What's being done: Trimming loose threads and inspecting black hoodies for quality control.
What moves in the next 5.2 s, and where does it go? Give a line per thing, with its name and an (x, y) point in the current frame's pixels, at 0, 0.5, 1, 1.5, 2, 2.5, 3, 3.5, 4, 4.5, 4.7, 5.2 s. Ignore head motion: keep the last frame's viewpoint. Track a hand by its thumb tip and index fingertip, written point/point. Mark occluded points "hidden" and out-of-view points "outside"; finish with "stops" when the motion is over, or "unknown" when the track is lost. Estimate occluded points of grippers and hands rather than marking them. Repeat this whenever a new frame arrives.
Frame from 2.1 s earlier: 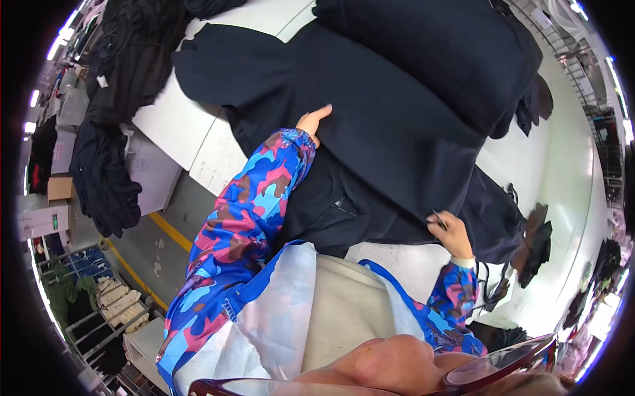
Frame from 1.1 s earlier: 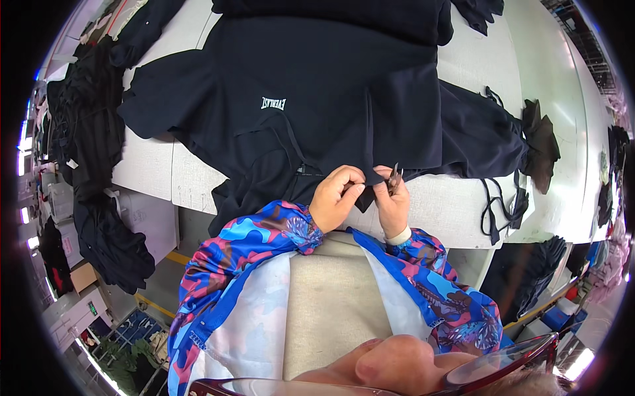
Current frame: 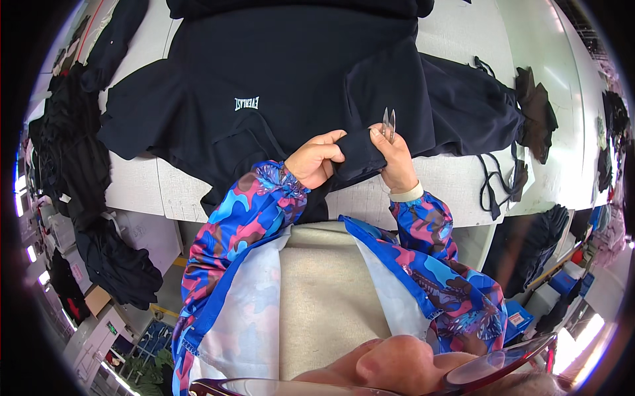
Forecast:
metal thread snips: (388, 125) (461, 146) (484, 131) (447, 121) (410, 132) (439, 167) (473, 127) outside outside outside outside outside
black Everlast hoodie: (298, 6) (298, 6) (298, 6) (298, 6) (298, 6) (298, 6) (298, 6) (298, 6) (298, 6) (298, 6) outside outside
left hand: (346, 160)/(355, 142) (359, 181)/(356, 160) (299, 160)/(292, 156) (305, 122)/(303, 120) (173, 242)/(159, 236) (236, 165)/(234, 154) (299, 189)/(296, 161) (295, 183)/(293, 160) (262, 138)/(259, 139) (170, 250)/(165, 254) (167, 220)/(154, 217) (254, 2)/outside
right hand: (372, 130)/(367, 132) (452, 157)/(454, 142) (485, 128)/(484, 123) (444, 120)/(448, 117) (407, 136)/(410, 124) (427, 176)/(429, 178) (465, 124)/(456, 126) outside outside outside outside outside

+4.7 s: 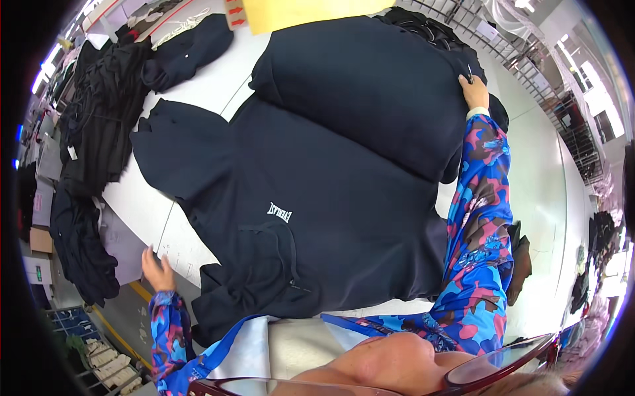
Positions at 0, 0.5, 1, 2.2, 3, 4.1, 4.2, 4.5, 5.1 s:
metal thread snips: (469, 75) (454, 121) (468, 167) (414, 277) (365, 258) (378, 287) (375, 287) (366, 297) (369, 288)
black Everlast hoodie: (367, 87) (358, 90) (370, 98) (331, 201) (321, 207) (321, 217) stops
left hand: (160, 257)/(149, 246) (324, 124)/(326, 120) (350, 109)/(348, 113) (329, 245)/(336, 227) (255, 282)/(258, 281) (306, 303)/(314, 287) (304, 305)/(313, 286) (327, 310)/(326, 292) (325, 290)/(331, 288)
right hand: (462, 74)/(470, 75) (438, 120)/(438, 120) (457, 162)/(451, 160) (403, 278)/(401, 274) (359, 259)/(346, 258) (358, 295)/(353, 288) (355, 296)/(350, 289) (346, 302)/(340, 294) (348, 293)/(348, 284)

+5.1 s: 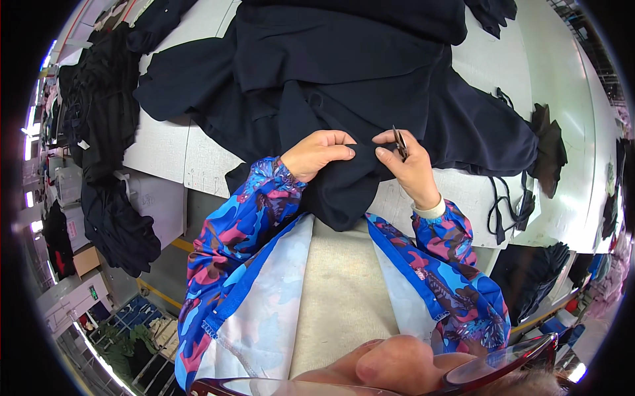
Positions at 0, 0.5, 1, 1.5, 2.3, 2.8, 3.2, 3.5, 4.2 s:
metal thread snips: (400, 144) (387, 159) (401, 143) (397, 140) (378, 158) (379, 159) (392, 151) (395, 167) (388, 172)
left hand: (351, 153)/(359, 152) (358, 155)/(365, 154) (359, 156)/(368, 148) (360, 148)/(360, 148) (366, 139)/(367, 143) (364, 140)/(366, 144) (313, 128)/(317, 129) (190, 190)/(179, 183) (357, 169)/(358, 161)
right hand: (378, 151)/(376, 143) (373, 156)/(377, 152) (378, 149)/(377, 148) (396, 146)/(399, 139) (371, 164)/(378, 149) (373, 162)/(378, 151) (376, 166)/(372, 157) (376, 182)/(374, 172) (370, 183)/(368, 177)

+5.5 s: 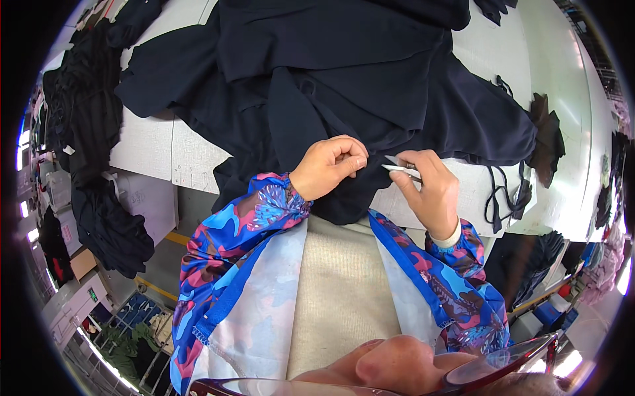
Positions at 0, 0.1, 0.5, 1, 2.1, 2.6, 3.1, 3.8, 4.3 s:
metal thread snips: (402, 166) (399, 171) (385, 163) (390, 167) (402, 146) (359, 199) (361, 190) (376, 164) (382, 151)
left hand: (364, 161)/(362, 164) (364, 163)/(363, 164) (367, 165)/(367, 163) (360, 154)/(360, 154) (177, 171)/(168, 166) (347, 154)/(357, 187) (324, 138)/(340, 127) (345, 163)/(336, 123) (336, 150)/(334, 126)
right hand: (394, 174)/(405, 160) (393, 178)/(405, 162) (384, 172)/(396, 158) (389, 171)/(399, 156) (389, 156)/(388, 144) (353, 194)/(348, 179) (359, 183)/(358, 173) (357, 161)/(361, 147) (378, 153)/(381, 139)

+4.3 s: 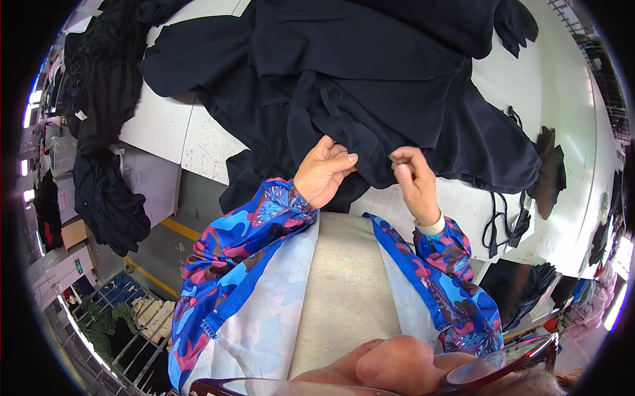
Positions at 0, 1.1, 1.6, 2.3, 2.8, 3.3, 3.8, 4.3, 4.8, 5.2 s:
metal thread snips: (397, 163) (354, 141) (454, 76) (441, 125) (358, 159) (386, 144) (366, 144) (368, 87) (361, 94) (342, 134)
black Everlast hoodie: (352, 90) (340, 97) (328, 89) (347, 95) (338, 84) (336, 80) (333, 78) (335, 75) (336, 78) (336, 85)
left hand: (354, 156)/(355, 134) (224, 261)/(222, 251) (240, 85)/(236, 97) (270, 115)/(269, 104) (342, 149)/(334, 142) (347, 146)/(343, 143) (341, 141)/(332, 128) (322, 122)/(339, 102) (337, 126)/(350, 107) (282, 140)/(294, 125)
right hand: (393, 164)/(397, 152) (345, 143)/(341, 139) (442, 69)/(441, 75) (417, 123)/(426, 111) (341, 167)/(348, 144) (362, 150)/(358, 143) (352, 144)/(353, 136) (351, 91)/(347, 91) (349, 98)/(350, 99) (332, 138)/(336, 132)

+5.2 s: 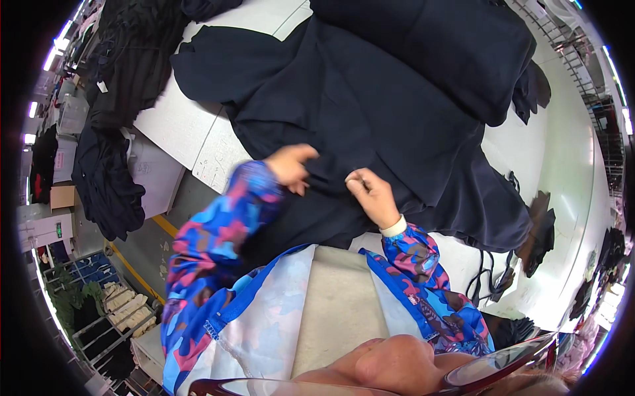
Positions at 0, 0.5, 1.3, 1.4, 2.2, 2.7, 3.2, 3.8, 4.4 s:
metal thread snips: (360, 182) (402, 162) (405, 200) (411, 203) (412, 229) (428, 222) (435, 200) (435, 207) (536, 134)
left hand: (300, 174)/(313, 162) (283, 92)/(290, 97) (360, 186)/(375, 171) (358, 189)/(378, 177) (397, 226)/(399, 222) (394, 215)/(398, 210) (388, 208)/(412, 198) (387, 208)/(384, 201) (341, 189)/(345, 169)
right hand: (351, 184)/(354, 179) (399, 165)/(400, 159) (383, 199)/(392, 186) (391, 200)/(400, 188) (401, 224)/(401, 213) (414, 218)/(414, 213) (423, 199)/(417, 202) (429, 210)/(437, 206) (530, 133)/(528, 127)

